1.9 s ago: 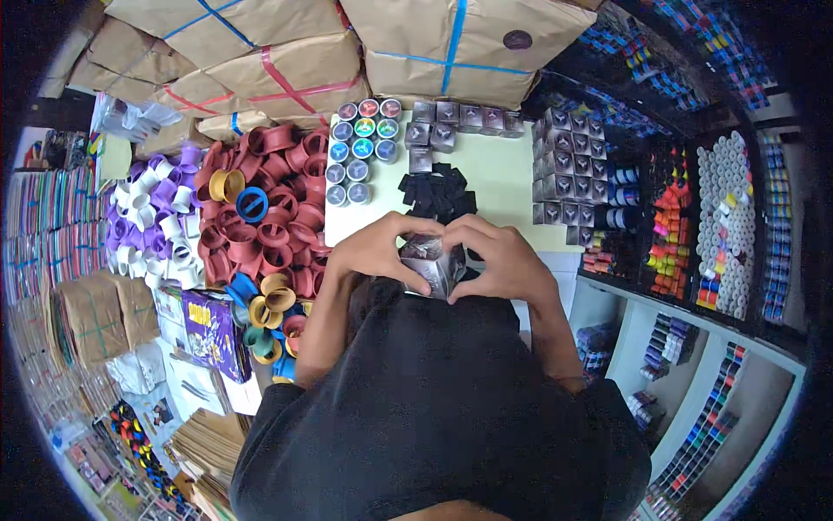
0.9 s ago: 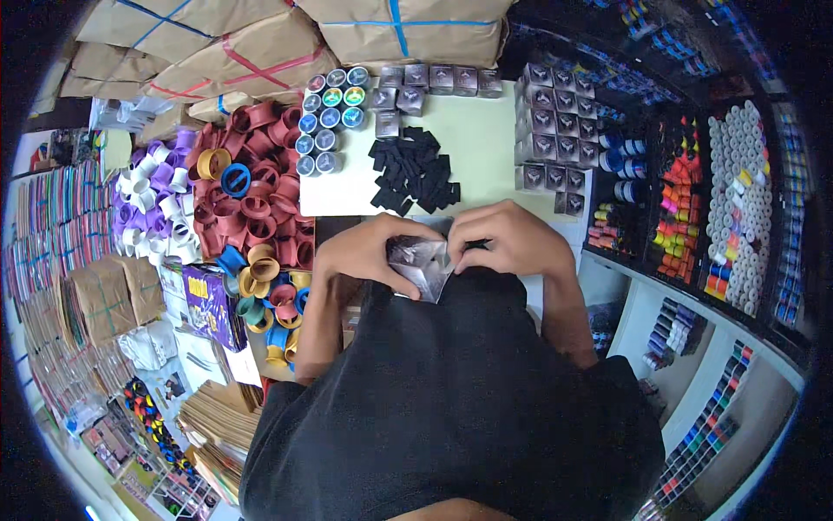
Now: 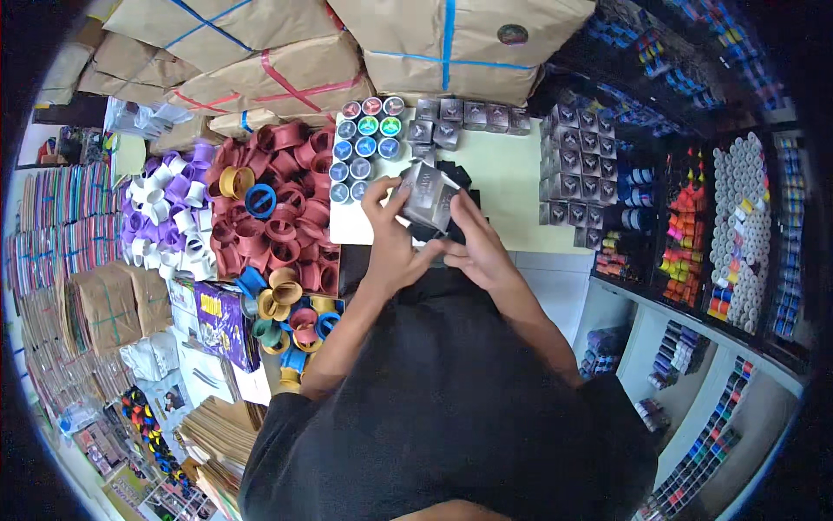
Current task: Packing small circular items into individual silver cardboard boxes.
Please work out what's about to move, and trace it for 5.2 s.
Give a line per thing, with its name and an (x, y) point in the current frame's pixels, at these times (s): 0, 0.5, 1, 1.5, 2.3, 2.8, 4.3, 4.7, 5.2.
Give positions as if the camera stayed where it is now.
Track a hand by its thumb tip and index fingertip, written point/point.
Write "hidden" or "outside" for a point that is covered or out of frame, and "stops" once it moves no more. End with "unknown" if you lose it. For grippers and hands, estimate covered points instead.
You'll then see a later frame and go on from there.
silver cardboard box: (428, 198) (404, 180) (399, 195) (363, 228) (301, 211) (331, 205) (450, 204) (480, 207) (478, 207)
round spool of dark thread: (359, 190) (359, 190) (359, 190) (359, 190) (362, 193) (388, 197) (455, 208) (486, 209) (486, 211)
small black piece: hidden hidden hidden hidden hidden hidden (479, 189) (503, 189) (513, 193)
left hand: (448, 230)/(403, 188) (375, 190)/(371, 189) (358, 210)/(355, 174) (334, 244)/(355, 200) (285, 219)/(303, 203) (306, 214)/(335, 190) (423, 185)/(445, 170) (455, 190)/(470, 185) (453, 189)/(469, 182)
right hand: (453, 197)/(439, 182) (386, 196)/(416, 154) (417, 197)/(419, 175) (399, 209)/(380, 218) (365, 206)/(372, 188) (403, 213)/(403, 176) (475, 191)/(485, 183) (499, 191)/(516, 186) (503, 194)/(510, 183)

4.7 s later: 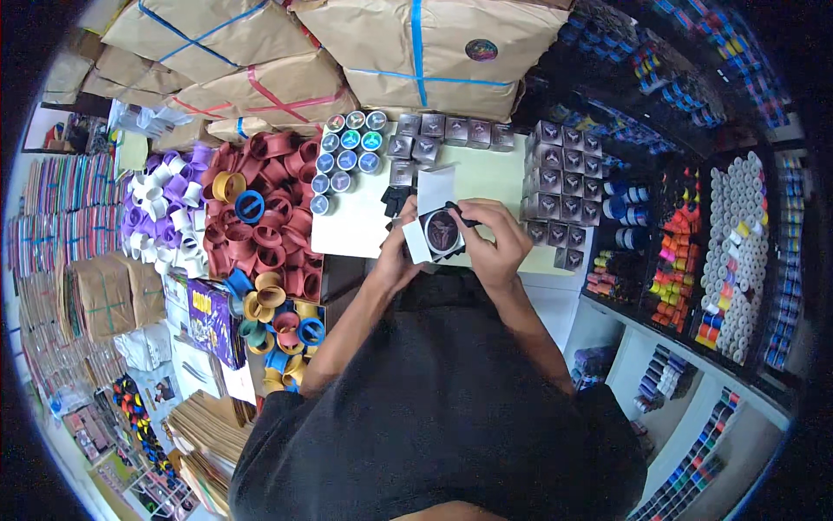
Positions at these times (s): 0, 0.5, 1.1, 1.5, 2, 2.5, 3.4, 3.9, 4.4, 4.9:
silver cardboard box: (437, 229) (441, 228) (380, 213) (327, 206) (293, 211) (262, 219) (269, 228) (309, 232) (339, 236) (348, 238)
round spool of dark thread: (442, 232) (445, 232) (397, 218) (352, 212) (314, 216) (295, 220) (298, 235) hidden hidden hidden
left hand: (411, 212)/(431, 207) (411, 210)/(432, 202) (376, 197)/(400, 191) (341, 189)/(360, 189) (310, 194)/(335, 188) (287, 195)/(331, 195) (302, 196)/(336, 204) (341, 189)/(379, 216) (356, 190)/(401, 223) (356, 190)/(405, 221)
right hand: (455, 214)/(470, 210) (459, 217)/(466, 206) (422, 198)/(425, 188) (378, 194)/(380, 186) (341, 198)/(351, 183) (318, 184)/(322, 162) (311, 228)/(303, 202) (351, 252)/(348, 218) (370, 256)/(361, 220) (376, 251)/(364, 224)

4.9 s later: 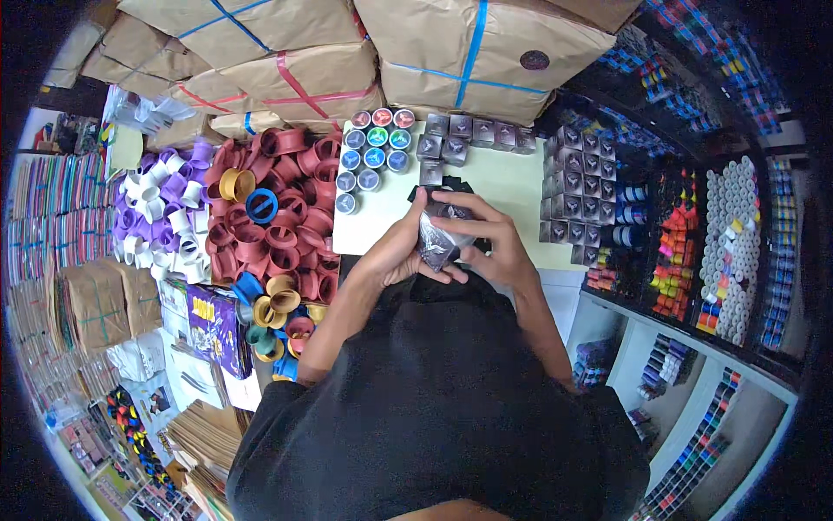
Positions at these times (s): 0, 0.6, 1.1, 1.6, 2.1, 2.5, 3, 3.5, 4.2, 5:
silver cardboard box: (445, 234) (490, 229) (565, 272) (560, 264) (566, 254) stops
silver cardboard box: (431, 173) (431, 173) (431, 173) (431, 173) (431, 173) (431, 173) (431, 173) (431, 173) (410, 193) (397, 230)
left hand: (417, 188)/(459, 219) (447, 228)/(453, 215) (484, 238)/(482, 232) (489, 240)/(487, 239) (490, 239)/(489, 240) (487, 238)/(487, 238) (412, 231)/(412, 231) (368, 237)/(374, 239) (378, 238)/(355, 203) (396, 234)/(391, 197)
right hand: (450, 249)/(435, 222) (461, 249)/(480, 226) (546, 280)/(560, 259) (547, 264)/(549, 274) (555, 256)/(558, 266) (552, 257)/(550, 265) (471, 238)/(482, 221) (482, 200)/(490, 199) (424, 190)/(434, 203) (413, 236)/(412, 193)

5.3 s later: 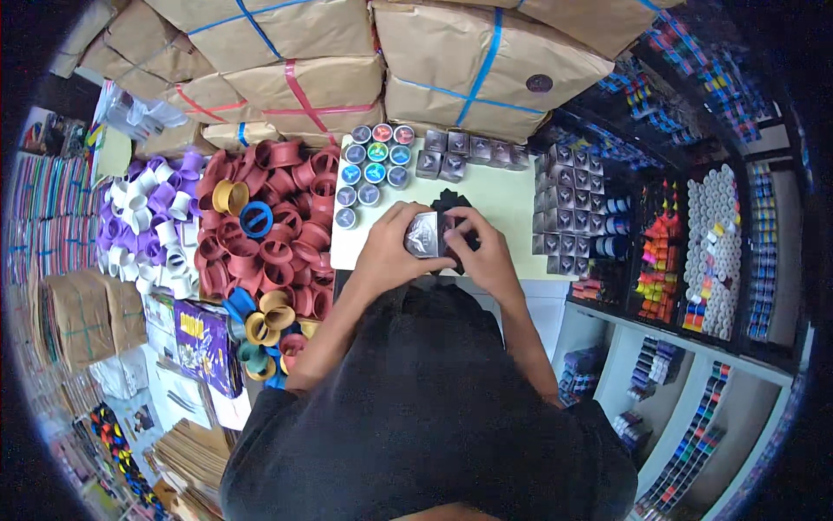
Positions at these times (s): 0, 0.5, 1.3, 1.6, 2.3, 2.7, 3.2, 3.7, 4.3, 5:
silver cardboard box: (428, 236) (492, 275) (504, 286) (491, 291) (426, 280) (408, 278) (389, 279) (378, 276) stops
left hand: (449, 266)/(432, 216) (483, 298)/(492, 247) (507, 313)/(505, 245) (494, 321)/(494, 262) (435, 312)/(440, 254) (415, 309)/(423, 258) (393, 312)/(405, 268) (379, 311)/(396, 265) (379, 304)/(398, 260) (381, 308)/(400, 267)
right hand: (446, 240)/(451, 211) (501, 305)/(490, 252) (526, 314)/(517, 256) (506, 309)/(505, 268) (450, 301)/(445, 256) (427, 300)/(429, 256) (407, 306)/(409, 263) (394, 302)/(397, 264) (397, 280)/(403, 263) (405, 284)/(408, 271)

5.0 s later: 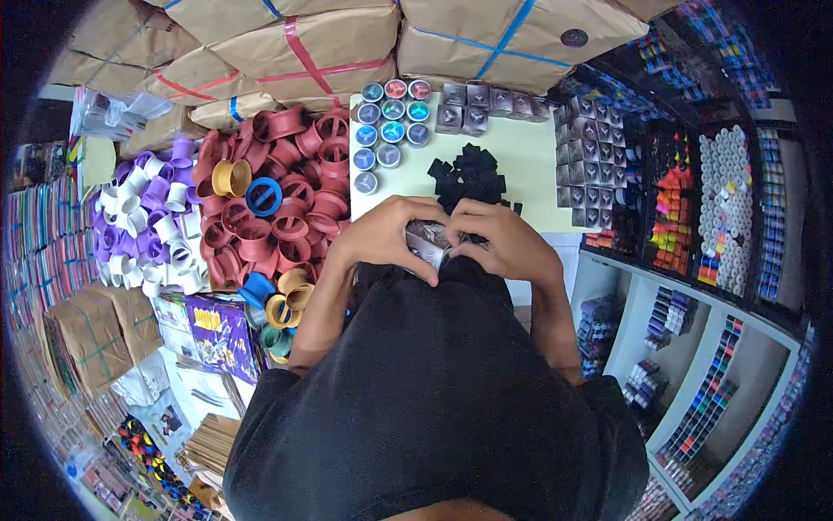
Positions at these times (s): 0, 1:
left hand: (433, 282)/(448, 235) (429, 266)/(443, 207)
right hand: (458, 254)/(460, 239) (477, 243)/(472, 230)

